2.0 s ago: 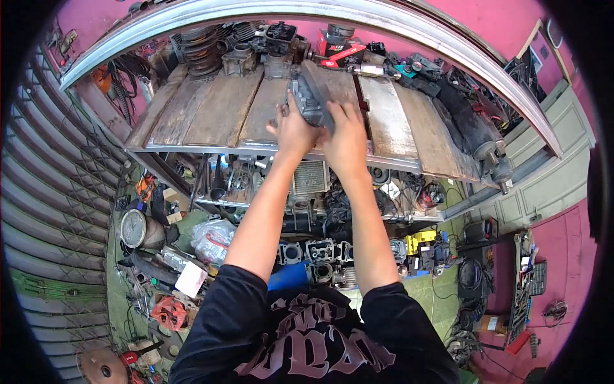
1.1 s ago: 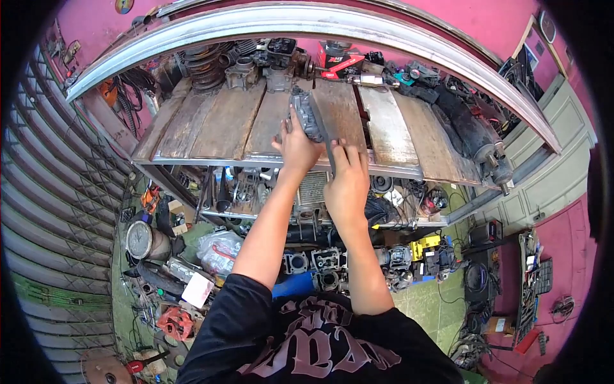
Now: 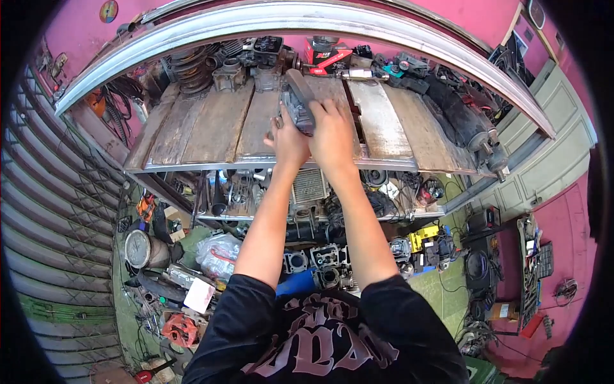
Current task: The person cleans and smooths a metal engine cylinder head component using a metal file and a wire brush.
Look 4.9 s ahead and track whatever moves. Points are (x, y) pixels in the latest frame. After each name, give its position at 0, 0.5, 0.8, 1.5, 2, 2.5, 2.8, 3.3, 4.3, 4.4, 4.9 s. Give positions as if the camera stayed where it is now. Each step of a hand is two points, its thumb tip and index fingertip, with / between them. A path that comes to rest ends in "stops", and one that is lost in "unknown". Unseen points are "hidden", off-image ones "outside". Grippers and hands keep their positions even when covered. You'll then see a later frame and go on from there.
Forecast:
silver metal cylinder head: (297, 110) (301, 112) (301, 115) (300, 116) (285, 110) (282, 112) (279, 114) (291, 118) stops
wire brush: (307, 98) (347, 138) (342, 142) (347, 144) (347, 144) (347, 144) (347, 144) (347, 144) (312, 119) (305, 113) (305, 104)
left hand: (318, 135)/(277, 105) (317, 145)/(278, 104) (308, 147)/(282, 108) (306, 139)/(292, 121) (300, 123)/(279, 121) (296, 119)/(279, 130) (286, 124)/(272, 134) (291, 136)/(282, 92) (278, 134)/(272, 87) (277, 132)/(269, 88) (271, 129)/(266, 99)
right hand: (317, 123)/(313, 107) (357, 168)/(359, 145) (348, 164)/(354, 144) (307, 149)/(320, 137) (310, 129)/(312, 109) (306, 132)/(306, 105) (303, 134)/(298, 103) (304, 141)/(302, 105) (331, 171)/(330, 133) (316, 165)/(311, 131) (315, 155)/(311, 122)

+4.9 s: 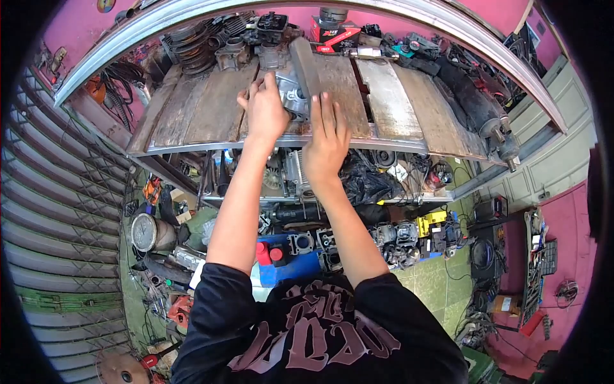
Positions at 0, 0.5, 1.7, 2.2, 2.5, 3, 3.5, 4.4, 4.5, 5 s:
silver metal cylinder head: (293, 96) (291, 95) (292, 96) (294, 95) (292, 94) (292, 95) (298, 97) (276, 93) (275, 94) (299, 88)
wire brush: (310, 80) (307, 82) (310, 82) (324, 119) (309, 76) (307, 74) (340, 137) (373, 146) stops
left hand: (275, 107)/(269, 76) (275, 106)/(269, 77) (280, 109)/(270, 78) (277, 106)/(270, 75) (274, 105)/(269, 77) (276, 106)/(271, 78) (286, 113)/(273, 65) (308, 95)/(317, 80) (309, 95)/(316, 84) (292, 104)/(290, 71)
right hand: (320, 133)/(317, 99) (319, 136)/(315, 100) (320, 132)/(319, 94) (328, 168)/(329, 134) (320, 126)/(315, 88) (320, 124)/(314, 85) (343, 183)/(348, 149) (367, 190)/(381, 159) stops

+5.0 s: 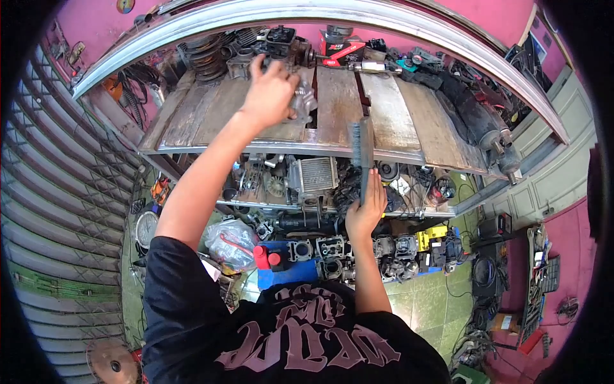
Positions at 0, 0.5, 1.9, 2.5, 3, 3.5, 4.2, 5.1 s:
silver metal cylinder head: (299, 98) (293, 99) (250, 105) (248, 105) (247, 105) (244, 105) (240, 106) (237, 103)
wire brush: (365, 158) (359, 158) (343, 148) (345, 155) (328, 156) (300, 137) (251, 106) (231, 91)
left hand: (292, 113)/(291, 82) (291, 112)/(274, 79) (237, 97)/(218, 116) (233, 94)/(224, 117) (226, 99)/(232, 119) (233, 102)/(212, 119) (258, 124)/(219, 111) (255, 125)/(221, 112)
right hand: (361, 200)/(372, 170) (360, 202)/(369, 171) (351, 186)/(354, 153) (353, 193)/(355, 161) (341, 195)/(340, 163) unknown

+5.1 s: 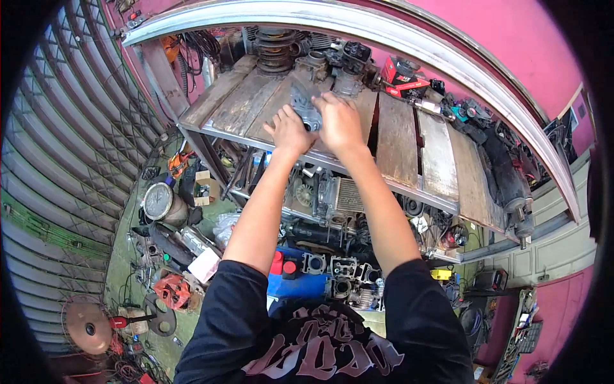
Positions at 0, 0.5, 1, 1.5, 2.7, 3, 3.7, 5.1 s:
wire brush: (312, 96) (318, 117) (321, 91) (336, 96) (331, 117) (330, 93) (317, 95) (396, 150)
right hand: (327, 122)/(315, 101) (332, 143)/(324, 126) (331, 116)/(324, 97) (337, 114)/(336, 106) (338, 149)/(333, 127) (339, 109)/(338, 104) (329, 123)/(320, 104) (394, 174)/(400, 155)

